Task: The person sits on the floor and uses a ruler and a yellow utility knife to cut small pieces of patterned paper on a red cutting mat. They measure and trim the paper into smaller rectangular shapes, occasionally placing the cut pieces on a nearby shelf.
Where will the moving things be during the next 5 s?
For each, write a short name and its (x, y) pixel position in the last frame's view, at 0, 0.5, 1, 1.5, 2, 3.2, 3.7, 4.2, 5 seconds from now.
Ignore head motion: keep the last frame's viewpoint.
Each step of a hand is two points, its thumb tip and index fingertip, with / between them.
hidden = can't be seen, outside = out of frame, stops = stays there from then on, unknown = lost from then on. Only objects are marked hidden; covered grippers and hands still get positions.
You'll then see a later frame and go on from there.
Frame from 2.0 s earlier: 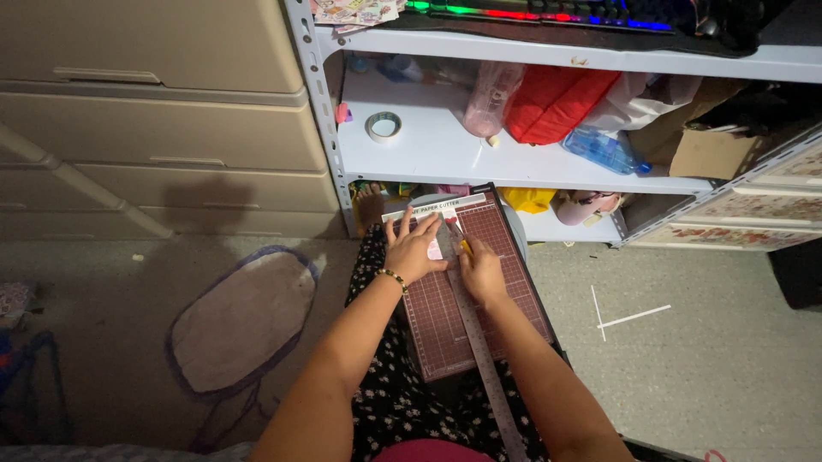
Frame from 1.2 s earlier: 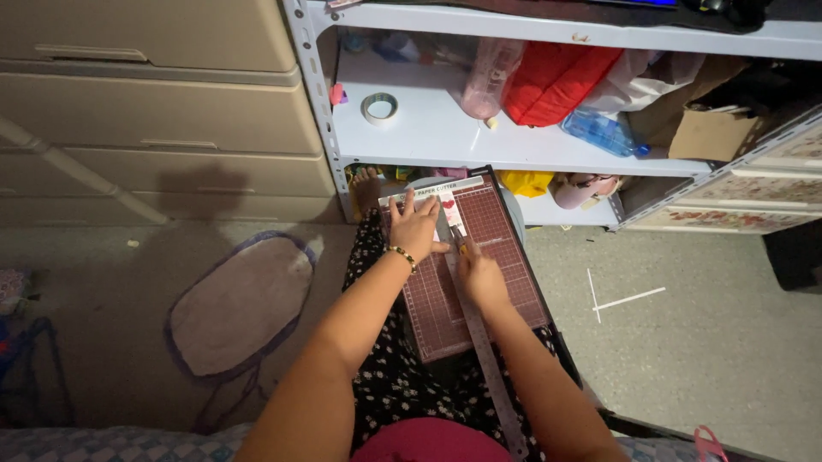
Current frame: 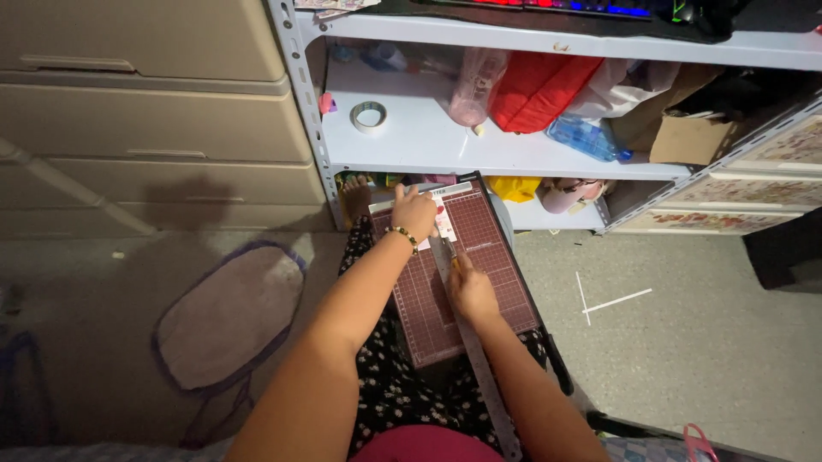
yellow utility knife: (453, 261) (455, 263) (443, 248) (433, 236) (433, 237) (473, 263) (478, 283) stops
long metal ruler: (469, 334) (467, 328) (464, 322) (463, 326) (465, 329) (456, 309) (444, 291) (455, 276) (465, 316)
patterned paper card with red heart: (434, 223) (432, 227) (430, 225) (429, 223) (430, 225) (427, 223) (416, 230) (394, 241) (480, 297)
left hand: (440, 237)/(429, 212) (432, 224)/(427, 210) (429, 218)/(430, 175) (432, 218)/(426, 176) (432, 218)/(425, 178) (430, 217)/(408, 180) (409, 232)/(360, 209) (385, 242)/(371, 220) (462, 306)/(453, 255)
right hand: (451, 271)/(455, 256) (451, 275)/(454, 252) (440, 257)/(442, 237) (430, 243)/(434, 225) (431, 246)/(434, 227) (466, 275)/(477, 253) (464, 365)/(481, 340) (462, 350)/(470, 320) (500, 304)/(496, 283)

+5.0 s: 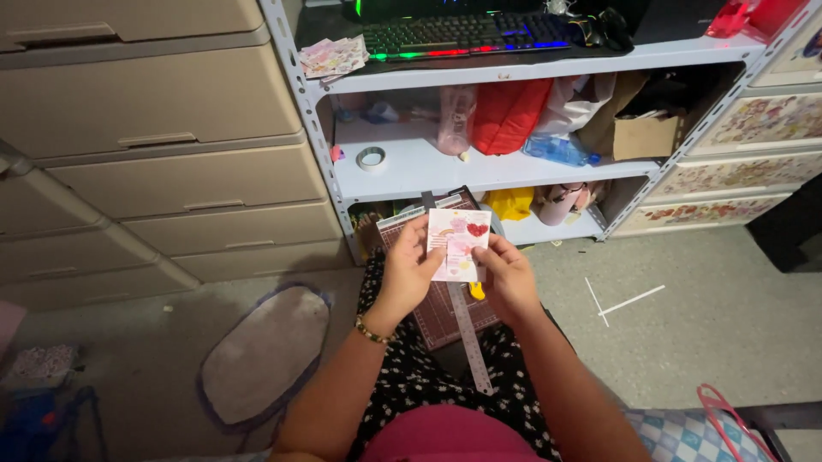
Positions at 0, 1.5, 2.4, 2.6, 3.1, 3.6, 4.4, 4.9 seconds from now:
long metal ruler: (460, 304) (460, 304) (460, 304) (460, 304) (460, 304) (475, 285) (477, 296) (471, 299)
patterned paper card with red heart: (459, 245) (336, 40) hidden hidden hidden hidden hidden hidden
pink patterned paper card: hidden hidden hidden hidden (515, 294) (441, 276) (425, 240) (423, 237)
left hand: (446, 254)/(433, 216) (328, 41)/(320, 14) (416, 232)/(405, 217) (450, 290)/(447, 270) (494, 295)/(486, 268) (423, 280)/(422, 260) (432, 247)/(412, 231) (422, 242)/(412, 225)

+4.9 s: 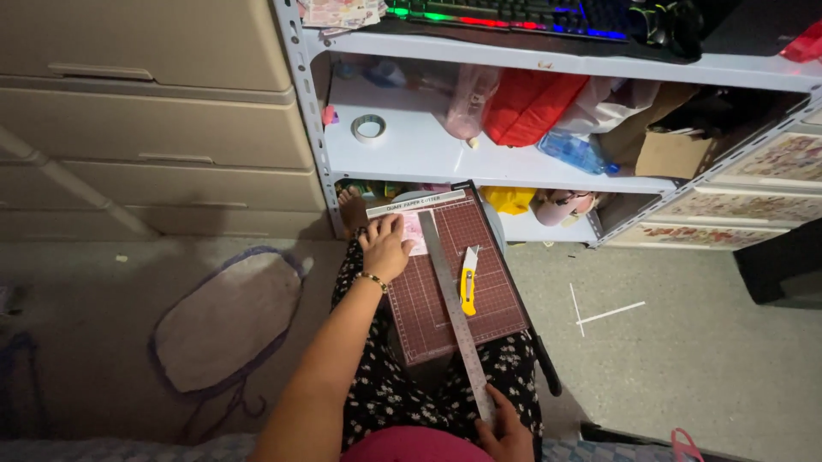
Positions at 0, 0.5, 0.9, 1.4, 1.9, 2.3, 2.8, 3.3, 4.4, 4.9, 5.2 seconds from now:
yellow utility knife: (469, 282) (469, 282) (469, 282) (469, 282) (469, 282) (469, 282) (469, 282) (469, 282) (466, 277) (465, 255) (447, 241)
left hand: (411, 239)/(403, 217) (411, 238)/(401, 215) (412, 237)/(403, 214) (410, 236)/(404, 214) (411, 237)/(404, 214) (411, 237)/(404, 214) (412, 241)/(407, 219) (427, 244)/(414, 215) (424, 250)/(413, 219) stops
right hand: (481, 423)/(489, 386) (475, 416)/(485, 382) (475, 417)/(485, 382) (474, 412)/(481, 375) (472, 411)/(478, 375) (471, 412)/(476, 375) (469, 410)/(475, 372) (468, 409)/(475, 370) (450, 290)/(476, 280) (460, 255)/(463, 251) (437, 244)/(440, 236)

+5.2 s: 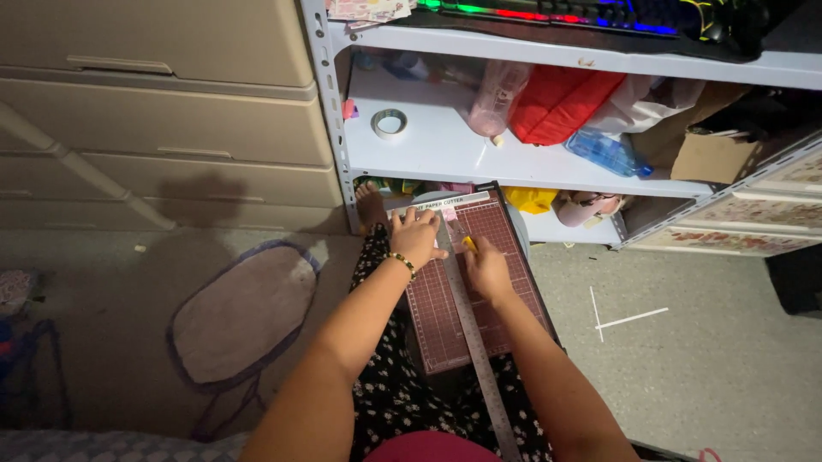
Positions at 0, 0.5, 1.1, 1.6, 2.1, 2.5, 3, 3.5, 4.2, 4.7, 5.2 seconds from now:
yellow utility knife: (470, 245) (463, 239) (457, 245) (464, 270) (470, 268) (450, 251) (439, 239) (436, 237) (434, 242) hidden hidden
long metal ruler: (473, 335) (472, 335) (471, 339) (473, 344) (468, 334) (469, 340) (464, 333) (463, 334) (442, 232) stops
left hand: (447, 254)/(437, 221) (445, 254)/(437, 221) (445, 256)/(437, 220) (446, 258)/(435, 222) (441, 225)/(439, 218) (444, 193)/(445, 187) (442, 182)/(441, 179) (439, 186)/(434, 176) (438, 182)/(435, 180) (435, 180)/(430, 175) (434, 183)/(435, 183)
right hand: (461, 249)/(464, 241) (458, 245)/(461, 235) (452, 255)/(459, 246) (462, 280)/(467, 268) (470, 277)/(473, 263) (451, 269)/(454, 248) (439, 252)/(444, 234) (437, 256)/(443, 233) (435, 262)/(436, 231) stops

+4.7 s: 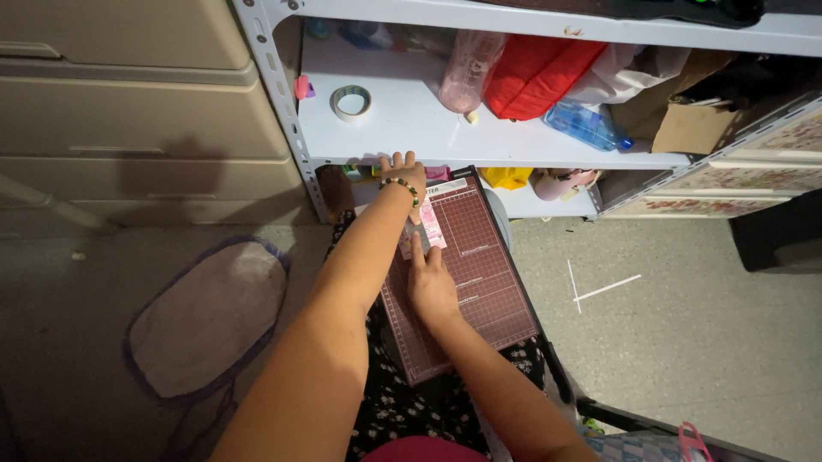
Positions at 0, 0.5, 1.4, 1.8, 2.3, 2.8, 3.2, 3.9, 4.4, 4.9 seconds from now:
yellow utility knife: hidden hidden hidden hidden hidden hidden hidden hidden (486, 302) (523, 377)
long metal ruler: (423, 236) (424, 238) (426, 237) (426, 238) (426, 237) (425, 238) (425, 242) (429, 262) (445, 306) (444, 310)
left hand: (412, 178)/(405, 174) (411, 180)/(411, 180) (421, 184)/(426, 178) (422, 184)/(424, 181) (419, 186)/(425, 175) (420, 185)/(425, 177) (421, 184)/(427, 175) (421, 181)/(428, 173) (424, 225)/(401, 176) (403, 242)/(353, 219)
right hand: (416, 269)/(416, 235) (417, 271)/(417, 236) (420, 277)/(421, 244) (421, 275)/(421, 240) (420, 271)/(420, 236) (417, 272)/(419, 239) (421, 287)/(424, 253) (428, 307)/(431, 274) (458, 304)/(469, 273) (458, 386)/(473, 351)

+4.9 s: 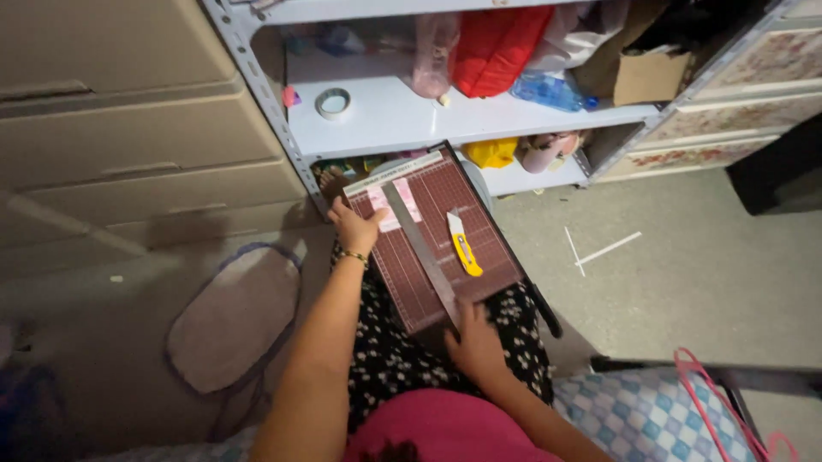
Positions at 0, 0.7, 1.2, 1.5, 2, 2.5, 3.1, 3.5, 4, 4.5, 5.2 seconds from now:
long metal ruler: (428, 263) (425, 247) (452, 348) (452, 348) (452, 348) (430, 252) (444, 298) (444, 298) (439, 245) (465, 244) (428, 255)
pink patterned paper card: (394, 205) (382, 239) (442, 291) (441, 294) (440, 286) (388, 237) (437, 253) (435, 249) (397, 204) stops
left hand: (386, 212)/(340, 198) (372, 247)/(365, 229) (432, 301)/(426, 277) (430, 300)/(427, 282) (426, 295)/(421, 271) (379, 240)/(374, 222) (433, 263)/(421, 232) (429, 258)/(417, 229) (390, 221)/(383, 199) (401, 216)/(398, 199) (393, 208)/(379, 180)
right hand: (447, 327)/(457, 296) (444, 317)/(448, 296) (440, 296)/(441, 279) (439, 298)/(441, 283) (444, 287)/(442, 272) (448, 327)/(455, 292) (451, 252)/(442, 256) (458, 252)/(449, 257) (462, 314)/(467, 282) (478, 322)/(488, 295) (457, 330)/(460, 302)

